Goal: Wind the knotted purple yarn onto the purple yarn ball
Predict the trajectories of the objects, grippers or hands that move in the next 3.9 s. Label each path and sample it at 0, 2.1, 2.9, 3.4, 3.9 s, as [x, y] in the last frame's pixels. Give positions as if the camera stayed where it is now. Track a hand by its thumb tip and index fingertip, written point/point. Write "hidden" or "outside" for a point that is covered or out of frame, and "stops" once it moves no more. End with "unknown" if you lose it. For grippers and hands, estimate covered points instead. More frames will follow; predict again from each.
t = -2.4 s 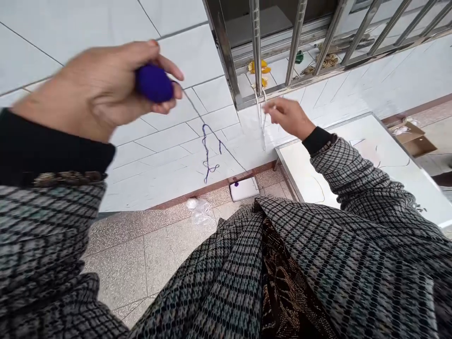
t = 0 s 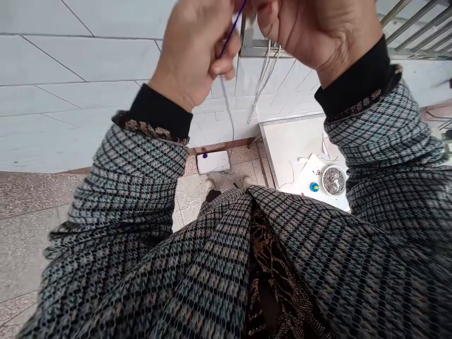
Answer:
large purple yarn ball: hidden [361, 66] [254, 112] [298, 114] [359, 117]
knotted purple yarn strand: [230, 38] [244, 129] [244, 126] [247, 133] [235, 158]
left hand: [227, 2]/[256, 28] [153, 158]/[142, 160] [241, 129]/[239, 134] [189, 158]/[182, 164] [96, 168]/[96, 173]
right hand: outside [325, 53]/[307, 67] [256, 104]/[253, 109] unknown

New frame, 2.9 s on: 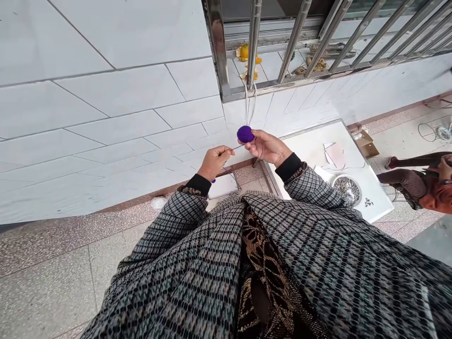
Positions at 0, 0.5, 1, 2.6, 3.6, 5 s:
large purple yarn ball: [245, 135] [283, 130] [337, 123] hidden [236, 157] [170, 192]
knotted purple yarn strand: [236, 148] [243, 153] [233, 178] [205, 192] [220, 177] [175, 192]
left hand: [234, 152]/[234, 156] [193, 183]/[189, 189] [119, 203]/[119, 207] [120, 247]/[113, 257] [196, 194]/[196, 199] [176, 209]/[181, 210]

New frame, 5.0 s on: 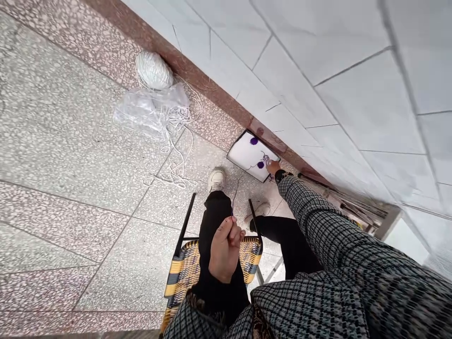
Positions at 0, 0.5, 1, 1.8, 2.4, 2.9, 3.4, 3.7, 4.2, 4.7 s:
large purple yarn ball: [254, 141] [236, 128] [234, 124] hidden hidden hidden hidden hidden hidden hidden
knotted purple yarn strand: [265, 158] [214, 179] [221, 187] hidden hidden hidden hidden hidden hidden hidden
left hand: [234, 215]/[234, 222] [213, 189]/[216, 203] [223, 195]/[224, 205] unknown

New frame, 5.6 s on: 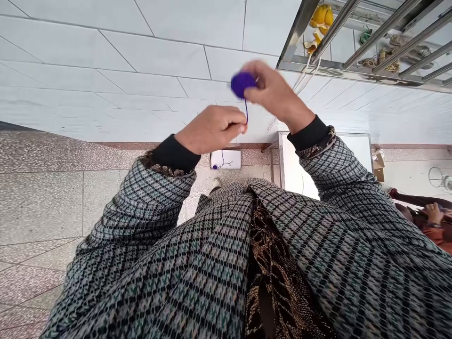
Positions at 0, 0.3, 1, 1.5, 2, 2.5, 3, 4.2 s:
large purple yarn ball: [244, 85] [251, 96] [247, 101] [248, 95] [252, 74] [247, 59] [236, 85] [273, 80]
small purple yarn ball: [215, 167] [215, 167] [215, 167] [215, 167] [215, 167] [224, 160] [216, 173] [214, 167]
knotted purple yarn strand: [246, 113] [216, 147] [221, 146] [217, 126] [219, 118] [219, 125] [203, 107] [215, 108]
left hand: [241, 127]/[238, 135] [230, 119]/[230, 126] [238, 115]/[234, 124] [237, 90]/[239, 100] [234, 69]/[236, 83] [239, 69]/[232, 79] [221, 40]/[227, 58] [243, 68]/[227, 79]
right hand: [239, 96]/[239, 76] [248, 105]/[245, 91] [247, 108]/[246, 93] [244, 84]/[254, 71] [254, 90]/[251, 66] [247, 68]/[246, 40] [231, 21]/[241, 1] [273, 83]/[262, 44]

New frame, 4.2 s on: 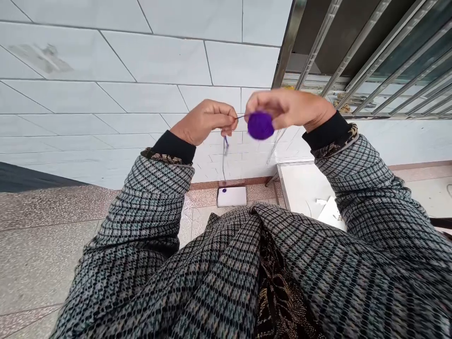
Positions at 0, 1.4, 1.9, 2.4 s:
large purple yarn ball: [261, 125] outside outside [245, 44]
small purple yarn ball: [224, 190] [233, 209] stops
knotted purple yarn strand: [225, 146] [266, 72] [233, 109] [224, 124]
left hand: [242, 122]/[232, 129] [214, 138]/[213, 131] outside [228, 19]/[230, 34]

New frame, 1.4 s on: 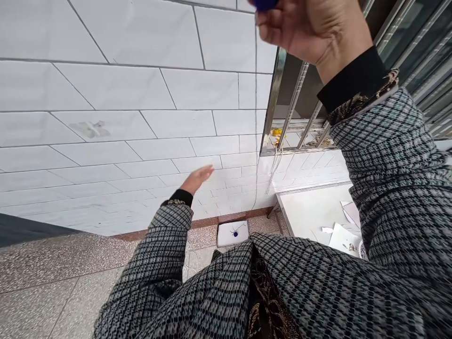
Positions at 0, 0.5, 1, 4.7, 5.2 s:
large purple yarn ball: [265, 3] [234, 30] [239, 108] hidden [268, 114]
knotted purple yarn strand: [256, 122] [232, 149] [225, 161] [232, 165] [233, 183]
left hand: [216, 173]/[214, 168] [223, 50]/[230, 64] [228, 98]/[229, 105] [231, 126]/[233, 130] [235, 138]/[230, 149]
right hand: outside [241, 32]/[242, 34] [234, 84]/[226, 65] unknown

